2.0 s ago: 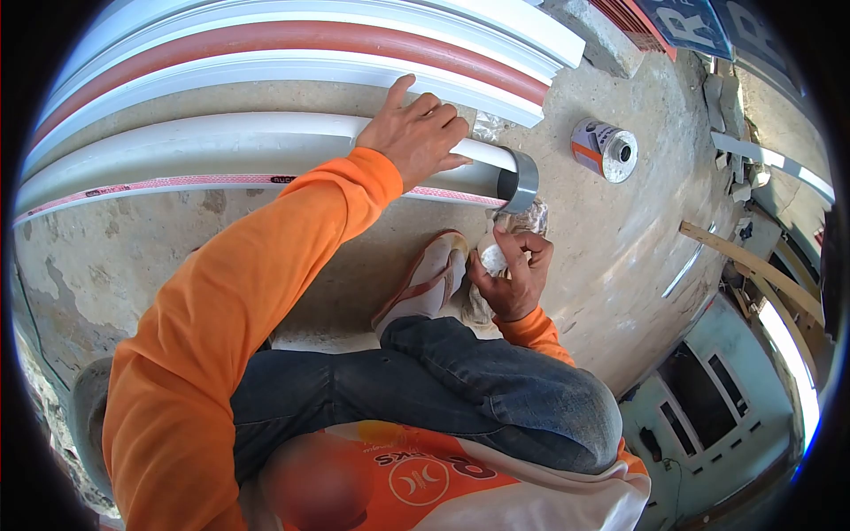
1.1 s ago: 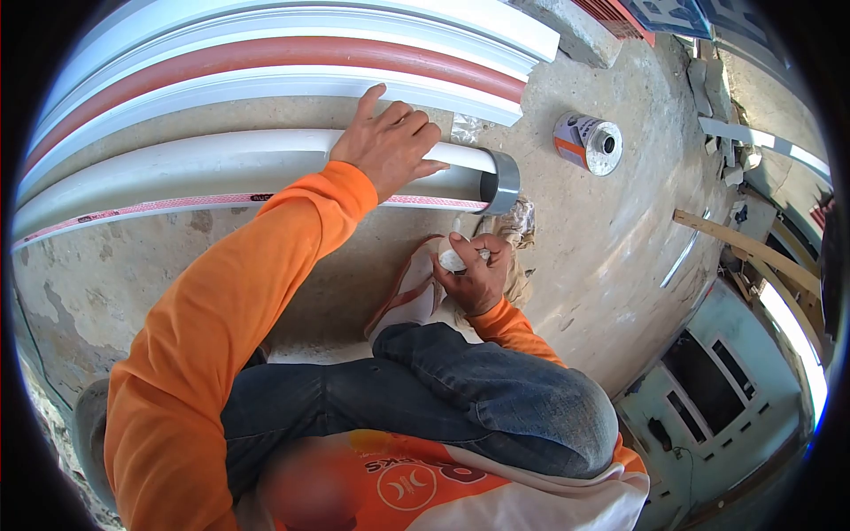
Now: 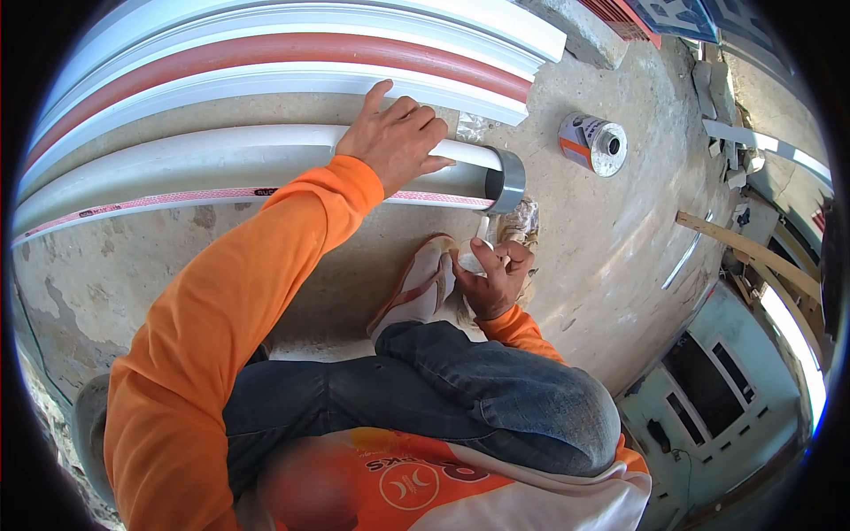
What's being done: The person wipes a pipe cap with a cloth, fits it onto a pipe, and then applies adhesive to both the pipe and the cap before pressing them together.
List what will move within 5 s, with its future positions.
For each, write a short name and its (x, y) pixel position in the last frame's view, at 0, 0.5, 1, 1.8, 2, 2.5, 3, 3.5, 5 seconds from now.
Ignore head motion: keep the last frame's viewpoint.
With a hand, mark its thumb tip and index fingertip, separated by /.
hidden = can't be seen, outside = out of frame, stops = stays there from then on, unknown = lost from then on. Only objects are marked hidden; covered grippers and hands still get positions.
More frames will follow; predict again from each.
adhesive can lid with applicator brush: (474, 259) (515, 255) (513, 113) (496, 101) (495, 124) (601, 112) (667, 170) (660, 163) (545, 193)
right hand: (453, 252)/(472, 235) (488, 244)/(521, 221) (518, 129)/(523, 87) (502, 121)/(493, 88) (500, 136)/(491, 105) (601, 120)/(607, 93) (658, 158)/(673, 160) (651, 154)/(666, 152) (533, 210)/(543, 163)

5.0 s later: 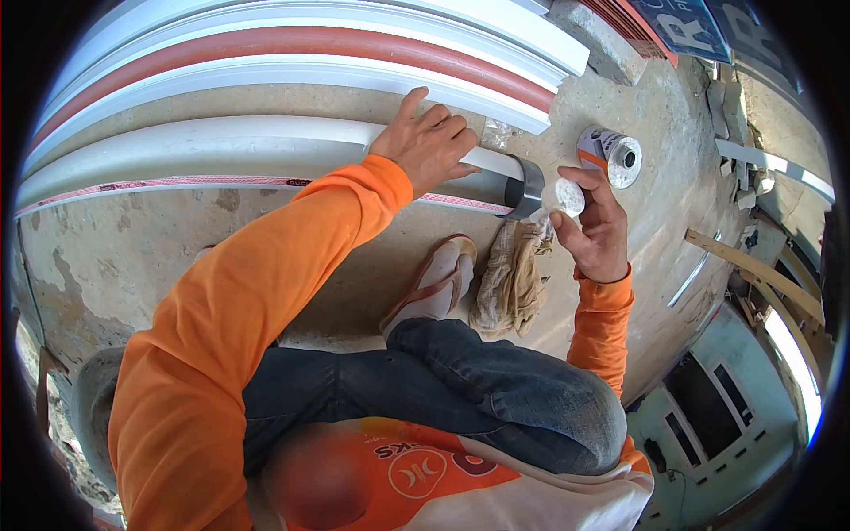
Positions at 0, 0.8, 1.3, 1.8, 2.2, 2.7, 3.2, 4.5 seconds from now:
adhesive can lid with applicator brush: (567, 198) (707, 207) (655, 161) (686, 184) (634, 164) (629, 153) (625, 153) (631, 162)
right hand: (554, 213)/(566, 170) (694, 188)/(710, 194) (649, 152)/(659, 149) (681, 174)/(695, 175) (629, 165)/(649, 153) (621, 158)/(637, 145) (620, 156)/(631, 139) (509, 215)/(539, 156)

